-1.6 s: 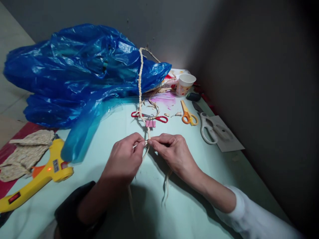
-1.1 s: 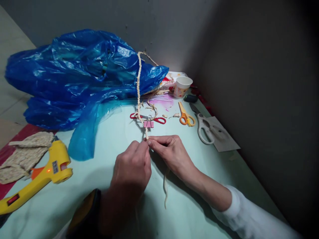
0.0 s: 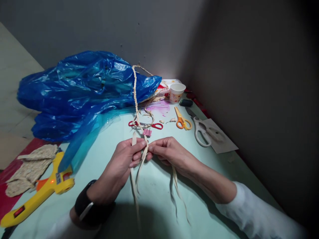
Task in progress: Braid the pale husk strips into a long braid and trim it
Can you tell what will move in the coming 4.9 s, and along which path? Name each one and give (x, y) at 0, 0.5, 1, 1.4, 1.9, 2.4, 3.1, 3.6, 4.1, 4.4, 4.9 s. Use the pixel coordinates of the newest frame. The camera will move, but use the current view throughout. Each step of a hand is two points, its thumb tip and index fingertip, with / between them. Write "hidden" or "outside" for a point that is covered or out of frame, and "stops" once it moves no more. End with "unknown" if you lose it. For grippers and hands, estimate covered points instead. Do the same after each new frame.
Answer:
long flat husk strip: (133, 178) (133, 179) (133, 178) (131, 179) (129, 180) (126, 182) (128, 178) (129, 185) (254, 136) (197, 185) (158, 153)
left hand: (150, 143)/(148, 149) (148, 143)/(145, 143) (147, 143)/(144, 147) (148, 146)/(145, 148) (149, 149)/(149, 147) (147, 151)/(146, 149) (149, 146)/(143, 147) (145, 149)/(140, 151) (148, 146)/(145, 150) (149, 146)/(146, 149) (151, 146)/(147, 149)
right hand: (148, 147)/(145, 160) (149, 145)/(151, 154) (149, 147)/(150, 152) (151, 148)/(151, 152) (152, 148)/(152, 152) (153, 155)/(151, 152) (165, 142)/(167, 145) (136, 141)/(132, 143) (237, 77)/(247, 77) (160, 142)/(159, 145) (153, 143)/(154, 149)

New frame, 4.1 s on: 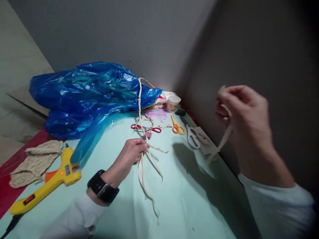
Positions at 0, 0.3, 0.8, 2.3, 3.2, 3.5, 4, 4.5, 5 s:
long flat husk strip: (226, 135) (189, 176) (158, 151) (175, 178) hidden hidden hidden hidden hidden
right hand: (215, 98)/(220, 99) (160, 142)/(159, 145) (154, 143)/(154, 148) (151, 145)/(152, 147) (155, 150)/(151, 145) (154, 151)/(149, 141) (155, 147)/(152, 141) (152, 147)/(153, 152) (149, 148)/(150, 154)

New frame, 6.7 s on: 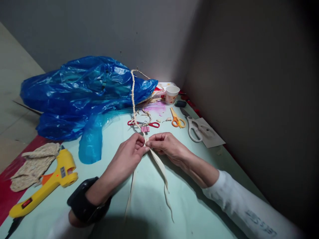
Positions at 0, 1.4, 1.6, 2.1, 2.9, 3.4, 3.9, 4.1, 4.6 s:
left hand: (148, 145)/(147, 144) (150, 140)/(147, 151) (152, 141)/(150, 149) (149, 144)/(148, 151) (147, 145)/(144, 152) (144, 143)/(143, 151) (141, 146)/(142, 151) (143, 150)/(145, 154) (148, 156)/(151, 155)
right hand: (146, 145)/(148, 146) (152, 144)/(151, 149) (152, 144)/(151, 148) (156, 143)/(153, 147) (153, 138)/(150, 139) (144, 141)/(150, 153) (150, 144)/(156, 153) (149, 143)/(150, 153) (146, 143)/(142, 146)

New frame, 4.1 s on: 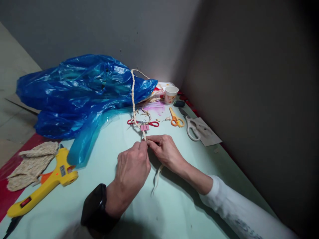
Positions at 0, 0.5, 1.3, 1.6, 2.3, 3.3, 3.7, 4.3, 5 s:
left hand: (144, 148)/(145, 152) (148, 154)/(151, 153) (150, 145)/(150, 149) (152, 143)/(150, 148) (149, 146)/(144, 151) (142, 147)/(145, 153) (148, 155)/(150, 156) (153, 145)/(152, 147) (151, 143)/(150, 150)
right hand: (149, 142)/(150, 151) (146, 141)/(142, 144) (151, 144)/(149, 142) (152, 145)/(151, 147) (153, 158)/(147, 159) (148, 145)/(147, 153) (149, 144)/(148, 152) (151, 145)/(147, 149) (154, 148)/(151, 146)

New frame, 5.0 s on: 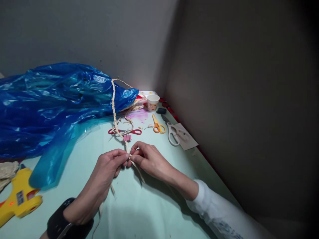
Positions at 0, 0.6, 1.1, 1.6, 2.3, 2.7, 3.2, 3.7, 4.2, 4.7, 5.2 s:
long pale husk braid: (116, 126) (115, 128) (113, 127) (111, 134) (105, 129) (109, 130) (112, 126) stops
blue plastic bag: (57, 108) (57, 108) (57, 108) (57, 108) (50, 102) (48, 100) (33, 89) (2, 91) (35, 90) (29, 91) (29, 91)
short thin husk scrap: hidden (170, 136) (178, 136) hidden hidden hidden hidden hidden hidden hidden hidden
bunch of pale corn husk: hidden hidden hidden hidden hidden hidden (83, 105) (79, 106) (75, 108) (79, 108) (77, 111)
left hand: (130, 153)/(130, 160) (128, 153)/(126, 161) (128, 156)/(125, 162) (125, 160)/(123, 163) (124, 158)/(128, 160) (126, 156)/(133, 156) (126, 157)/(132, 158) (125, 158)/(123, 162) (126, 156)/(132, 156) (125, 159)/(131, 157) (123, 160)/(135, 151)
right hand: (134, 157)/(131, 156) (171, 127)/(168, 127) (181, 132)/(179, 135) (103, 110)/(94, 112) (81, 104)/(71, 102) (72, 108)/(74, 110) (62, 56)/(60, 51) (73, 99)/(78, 96) (86, 109)/(91, 109) (87, 105)/(87, 98) (82, 113)/(89, 112)

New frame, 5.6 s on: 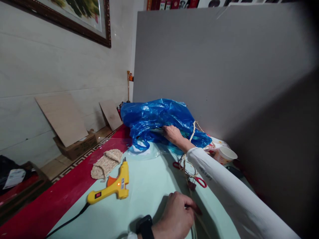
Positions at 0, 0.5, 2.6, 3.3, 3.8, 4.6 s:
long pale husk braid: (185, 165) (185, 166) (184, 171) (190, 171) (190, 171) (200, 177)
bunch of pale corn husk: (159, 132) (159, 132) (168, 148) (205, 170) (203, 170) (198, 168)
left hand: (191, 212)/(204, 214) (190, 211)/(204, 213) (191, 210)/(203, 213) (218, 230)/(211, 218) (212, 219)/(206, 218) (201, 210)/(194, 211)
right hand: (163, 135)/(164, 131) (164, 134)/(166, 130) (176, 142)/(176, 146) (214, 191)/(212, 194) (209, 195)/(206, 198) (256, 163)/(257, 170)

